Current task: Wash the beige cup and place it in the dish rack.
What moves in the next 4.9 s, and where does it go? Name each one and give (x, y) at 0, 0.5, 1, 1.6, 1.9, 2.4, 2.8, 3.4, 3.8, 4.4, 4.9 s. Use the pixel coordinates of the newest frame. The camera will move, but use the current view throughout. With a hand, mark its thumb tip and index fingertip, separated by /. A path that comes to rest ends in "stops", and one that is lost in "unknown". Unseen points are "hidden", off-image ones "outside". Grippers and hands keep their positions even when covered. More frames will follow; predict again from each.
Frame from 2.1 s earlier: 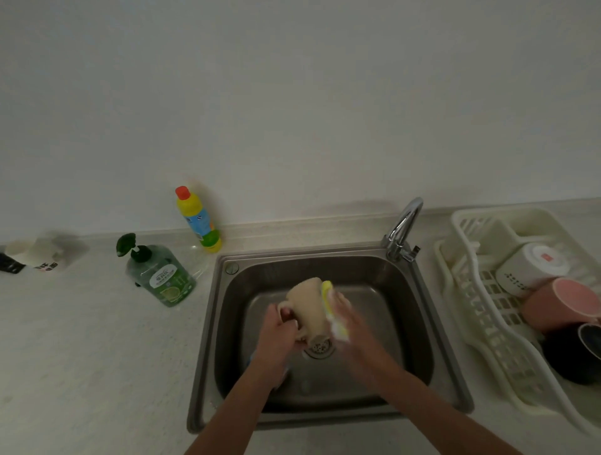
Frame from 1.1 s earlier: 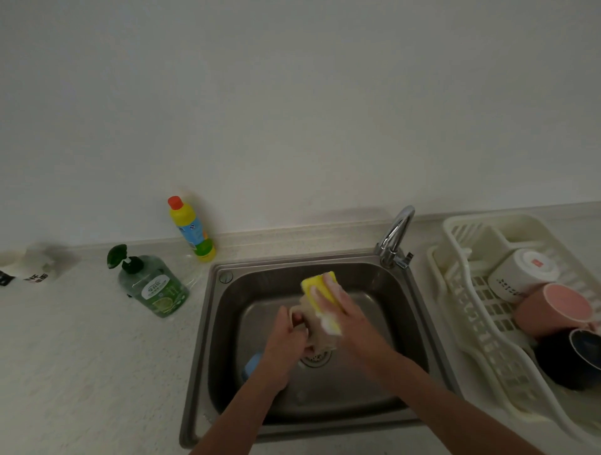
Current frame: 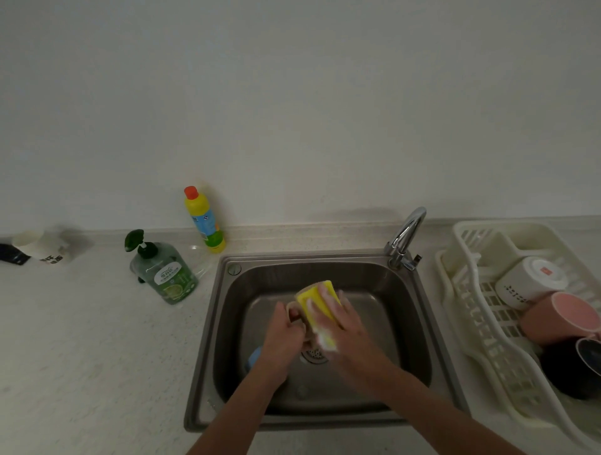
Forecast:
beige mug: (312, 311) (318, 318) (318, 316) (311, 307) (317, 305) (311, 304) (311, 303) (323, 314) (320, 297) (328, 311) (333, 317)
yellow sponge: (319, 308) (320, 293) (334, 291) (334, 308) (342, 296) (334, 300) (339, 299) (325, 298) (329, 300) (337, 290) (346, 287)
left hand: (297, 325)/(300, 313) (304, 327)/(306, 315) (299, 328)/(304, 312) (297, 325)/(299, 308) (299, 324)/(300, 304) (296, 324)/(298, 305) (295, 325)/(298, 305) (305, 319)/(310, 307) (306, 315)/(310, 301) (310, 320)/(313, 305) (310, 327)/(317, 312)
right hand: (319, 339)/(310, 299) (321, 319)/(314, 282) (323, 315)/(323, 280) (326, 329)/(327, 293) (339, 315)/(338, 283) (335, 323)/(327, 286) (335, 318)/(332, 283) (327, 330)/(318, 292) (332, 327)/(325, 293) (338, 313)/(332, 276) (341, 304)/(336, 276)

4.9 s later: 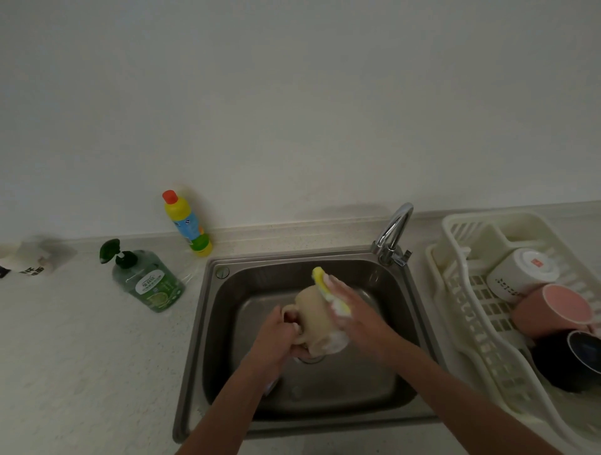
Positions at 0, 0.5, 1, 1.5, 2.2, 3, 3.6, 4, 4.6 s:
beige mug: (318, 321) (326, 324) (336, 333) (319, 322) (318, 324) (316, 331) (319, 334) stops
yellow sponge: (330, 291) (332, 292) (319, 308) (333, 292) (322, 294) (326, 318) (324, 302) (330, 317) (327, 303)
left hand: (295, 332)/(302, 316) (300, 330)/(317, 326) (312, 336)/(312, 343) (310, 333)/(310, 338) (308, 325)/(308, 339) (305, 338)/(308, 350) (308, 334)/(309, 348) (307, 341)/(306, 357) (312, 334)/(315, 345)
right hand: (325, 309)/(319, 280) (320, 324)/(323, 280) (336, 303)/(323, 313) (333, 304)/(330, 285) (337, 309)/(323, 292) (337, 334)/(321, 317) (343, 320)/(327, 301) (344, 330)/(332, 316) (341, 327)/(328, 302)

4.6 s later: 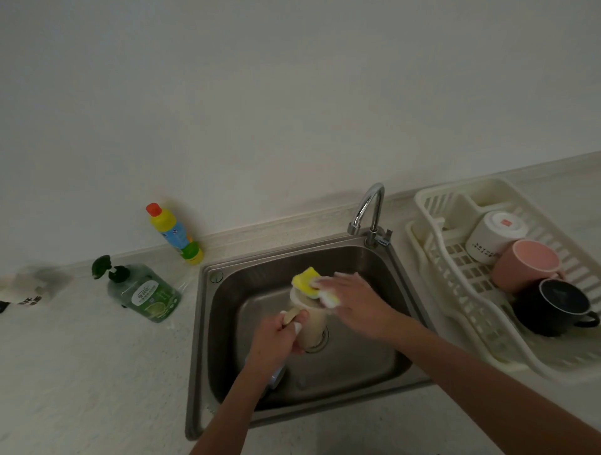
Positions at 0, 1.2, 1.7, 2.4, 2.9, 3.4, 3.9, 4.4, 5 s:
yellow sponge: (312, 285) (323, 295) (317, 299) (305, 296) (321, 294) (300, 298) (309, 282) (322, 289) (305, 291)
right hand: (326, 304)/(314, 285) (330, 306)/(321, 296) (329, 314)/(315, 301) (316, 307)/(306, 297) (327, 301)/(319, 291) (311, 308)/(302, 297) (316, 294)/(308, 286) (332, 298)/(322, 292) (316, 299)/(304, 287)

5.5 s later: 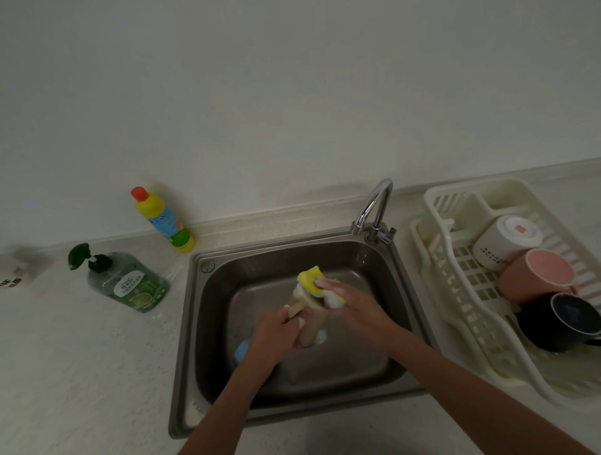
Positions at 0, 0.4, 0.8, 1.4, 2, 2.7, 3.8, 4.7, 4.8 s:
beige mug: (310, 314) (309, 317) (309, 317) (308, 318) (298, 309) (280, 295) (270, 269) stops
yellow sponge: (317, 284) (318, 289) (317, 292) (314, 303) (305, 289) (287, 277) (280, 227) stops
left hand: (301, 317)/(304, 323) (298, 321)/(299, 331) (298, 323)/(300, 332) (296, 322)/(298, 330) (295, 312)/(291, 328) (279, 295)/(274, 309) (269, 271)/(267, 283) (258, 270)/(257, 290) (258, 270)/(255, 292)
right hand: (324, 301)/(314, 282) (325, 308)/(314, 287) (322, 311)/(314, 288) (330, 317)/(316, 300) (311, 301)/(303, 289) (293, 286)/(289, 279) (290, 230)/(287, 228) (277, 237)/(279, 238) (272, 240)/(278, 250)

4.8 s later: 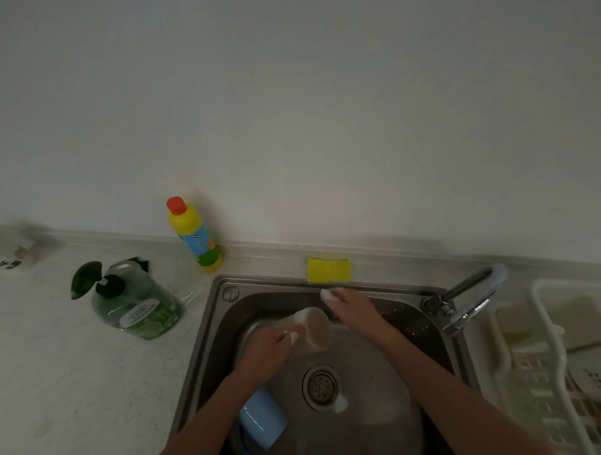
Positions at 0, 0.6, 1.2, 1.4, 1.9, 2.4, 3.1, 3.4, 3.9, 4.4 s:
beige mug: (306, 331) (374, 403) (453, 427) (454, 410) (424, 366) (437, 371) (425, 363) (412, 366) (399, 368) (386, 366)
chrome faucet handle: (453, 324) (453, 324) (453, 324) (453, 324) (459, 313) (453, 308) (448, 318) stops
left hand: (297, 329)/(287, 357) (336, 390)/(339, 366) (418, 410)/(409, 447) (426, 403)/(424, 443) (416, 383)/(409, 395) (444, 391)/(423, 403) (430, 381)/(411, 389) (415, 381)/(399, 388) (400, 389)/(381, 390) (375, 380)/(382, 389)
right hand: (320, 292)/(322, 302) (367, 416)/(359, 386) outside/(428, 388) (452, 453)/(436, 379) (461, 345)/(460, 315) (458, 329)/(459, 307) (436, 356)/(427, 337) (455, 350)/(436, 343) (413, 396)/(402, 378) (397, 387)/(386, 373)

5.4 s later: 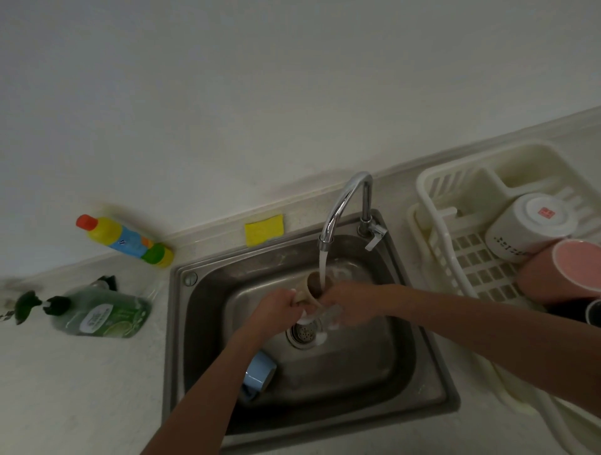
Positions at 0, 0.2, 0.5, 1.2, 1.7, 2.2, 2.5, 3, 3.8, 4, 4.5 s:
right hand: (329, 320)/(311, 304) (324, 321)/(310, 305) (325, 322)/(315, 310) (331, 317)/(315, 305) (335, 314)/(320, 307) (327, 318)/(315, 309) (330, 319)/(316, 303) (327, 321)/(313, 307) (322, 321)/(308, 303) (330, 332)/(311, 312) (328, 334)/(312, 314)

